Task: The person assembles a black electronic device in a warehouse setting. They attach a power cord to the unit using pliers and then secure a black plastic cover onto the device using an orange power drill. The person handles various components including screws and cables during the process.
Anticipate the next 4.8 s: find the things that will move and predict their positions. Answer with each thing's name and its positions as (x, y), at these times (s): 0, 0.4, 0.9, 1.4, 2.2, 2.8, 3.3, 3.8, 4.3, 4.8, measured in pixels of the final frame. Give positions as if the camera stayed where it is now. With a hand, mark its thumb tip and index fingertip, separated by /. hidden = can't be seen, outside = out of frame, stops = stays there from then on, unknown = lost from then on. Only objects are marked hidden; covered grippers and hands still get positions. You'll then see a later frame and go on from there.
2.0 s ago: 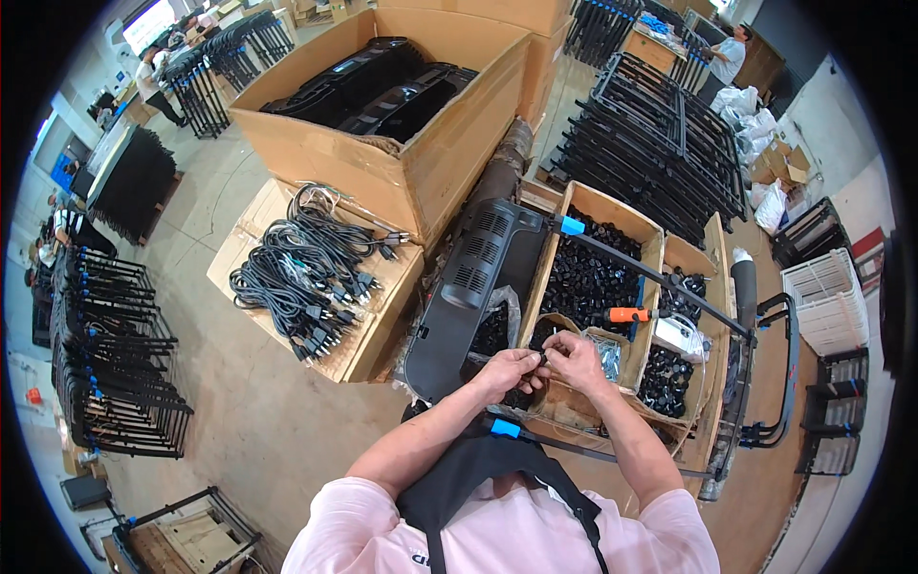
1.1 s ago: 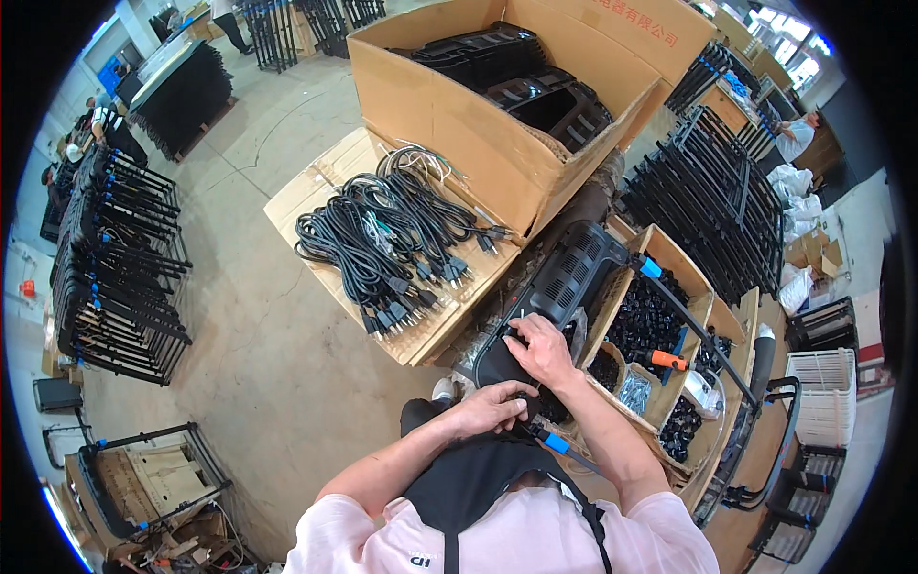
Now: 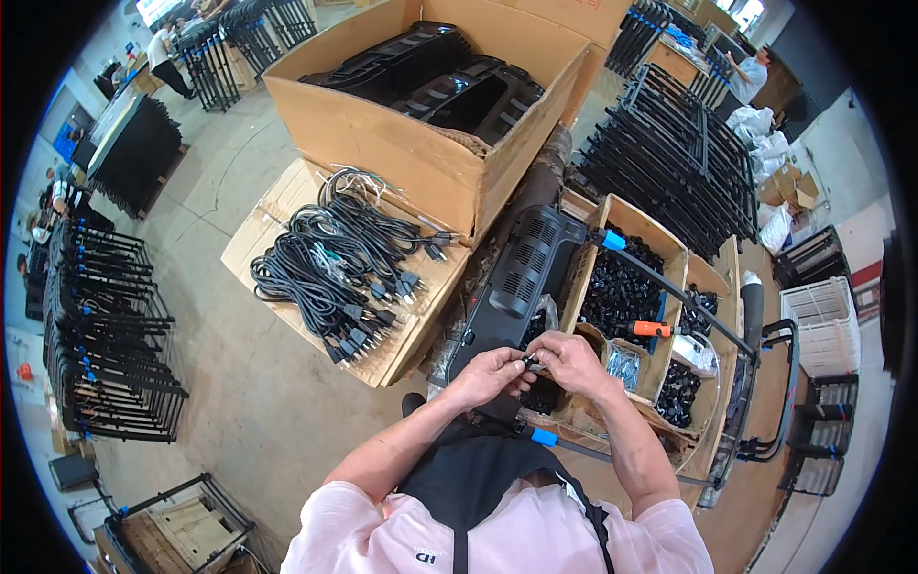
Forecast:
orange power screwdriver: (650, 329) (650, 329) (650, 329) (650, 329) (650, 329) (650, 329) (650, 329) (650, 329) (640, 306) (661, 313)
handful of small black screws: hidden hidden hidden hidden hidden hidden (575, 340) (579, 359) (560, 377) (551, 349)
small black clip with screw: (529, 360) (534, 348) (522, 239) (514, 234) hidden hidden hidden hidden hidden hidden
left hand: (521, 363)/(530, 361) (527, 344)/(537, 352) (520, 359)/(533, 364) (525, 364)/(536, 368) (555, 376)/(558, 380) (567, 341)/(571, 346) (564, 328)/(581, 332) (581, 340)/(589, 345) (566, 358)/(570, 360) (555, 326)/(563, 330)
right hand: (541, 354)/(536, 350) (541, 353)/(542, 341) (523, 252)/(524, 239) (512, 245)/(516, 234) (569, 358)/(569, 348) (579, 352)/(576, 350) (593, 350)/(586, 338) (630, 339)/(632, 336) (618, 308)/(633, 304) (639, 313)/(648, 301)

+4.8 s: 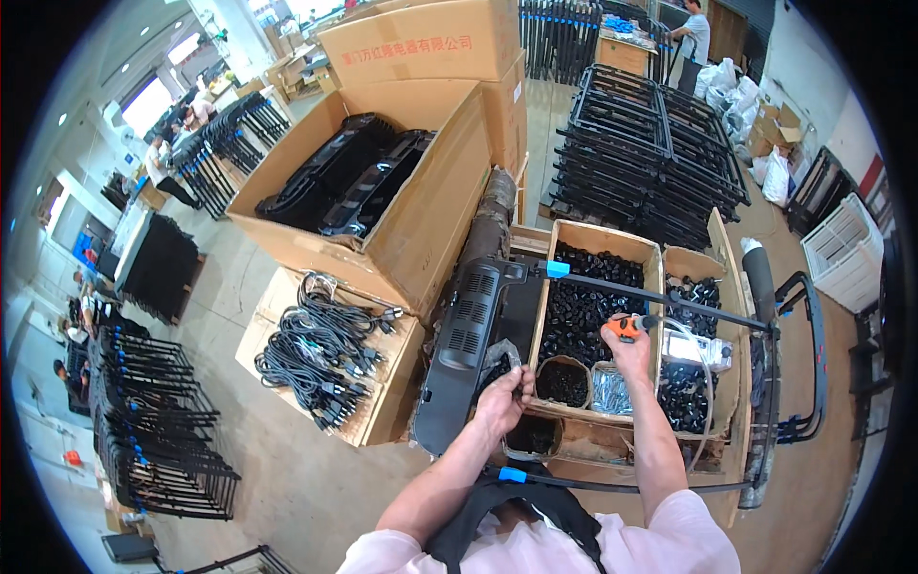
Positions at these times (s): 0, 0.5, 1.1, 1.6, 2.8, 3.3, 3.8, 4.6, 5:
orange power screwdriver: (624, 327) (561, 349) (545, 342) (499, 286) (462, 255) (461, 252) (477, 300) (478, 291) (465, 285)
handful of small black screws: (518, 390) (514, 363) (507, 359) (509, 371) (488, 375) (486, 374) (473, 341) (485, 342) (495, 372)
left hand: (517, 367)/(527, 370) (507, 339)/(519, 344) (498, 335)/(512, 335) (505, 350)/(519, 351) (486, 350)/(499, 354) (484, 349)/(496, 355) (461, 320)/(474, 322) (472, 325)/(485, 322) (492, 352)/(504, 356)
right hand: (605, 332)/(616, 317) (550, 355)/(565, 325) (536, 348)/(554, 319) (492, 293)/(508, 268) (458, 271)/(466, 251) (458, 270)/(464, 252) (477, 308)/(490, 278) (475, 301)/(487, 273) (463, 294)/(472, 269)

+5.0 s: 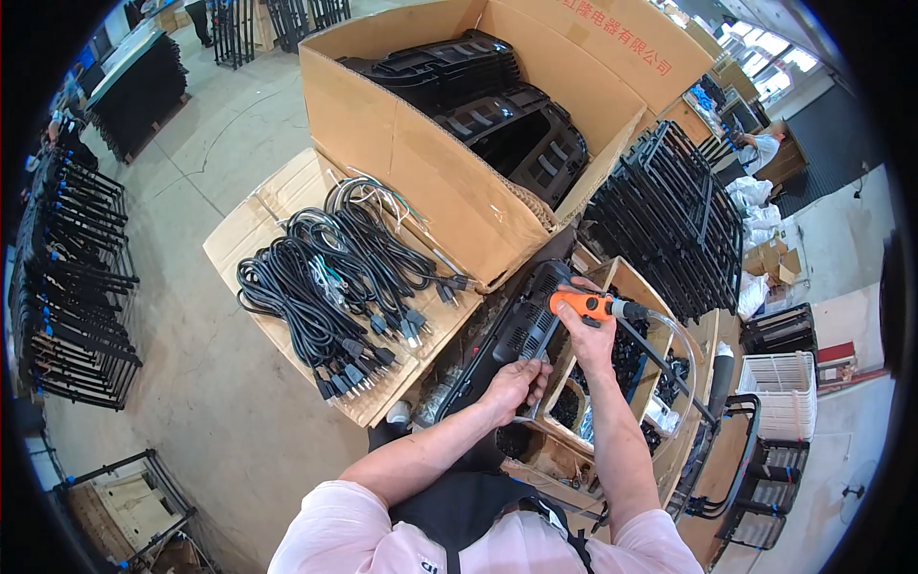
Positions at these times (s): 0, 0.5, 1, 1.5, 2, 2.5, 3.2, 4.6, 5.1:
orange power screwdriver: (581, 304) (569, 283) (596, 366) (592, 393) (568, 397) (540, 391) (528, 394) (534, 430) (509, 422)
handful of small black screws: (534, 383) (517, 386) (500, 390) (507, 386) (499, 424) (484, 438) (476, 432) stops
left hand: (539, 364)/(548, 371) (534, 385)/(546, 390) (497, 362)/(509, 369) (502, 358)/(516, 362) (500, 395)/(516, 400) (488, 413)/(498, 418) (473, 402)/(484, 411) (465, 401)/(481, 400) (470, 407)/(486, 404)
right hand: (560, 305)/(574, 282) (544, 292)/(552, 278) (578, 371)/(589, 338) (572, 396)/(587, 364) (546, 402)/(560, 367) (515, 399)/(526, 365) (506, 403)/(520, 366) (512, 435)/(529, 400) (486, 428)/(494, 400)

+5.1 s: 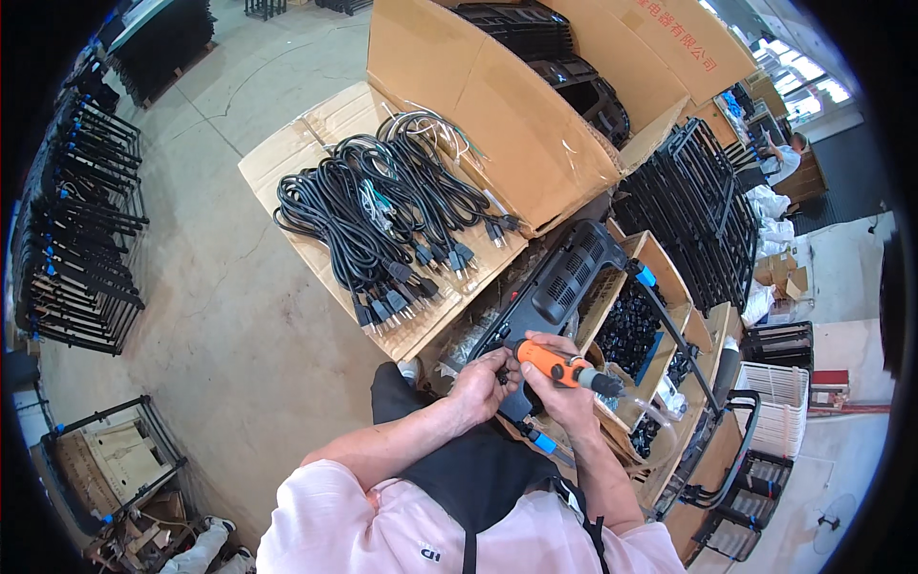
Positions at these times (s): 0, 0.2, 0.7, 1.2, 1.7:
orange power screwdriver: (551, 363) (544, 360) (628, 421) (576, 526) (562, 500)
left hand: (501, 353)/(517, 352) (506, 359)/(522, 360) (517, 366)/(528, 374) (609, 344)/(610, 353) (553, 443)/(541, 432)
right hand: (527, 368)/(537, 340) (520, 365)/(529, 339) (609, 422)/(631, 395) (571, 521)/(585, 513) (565, 493)/(566, 493)

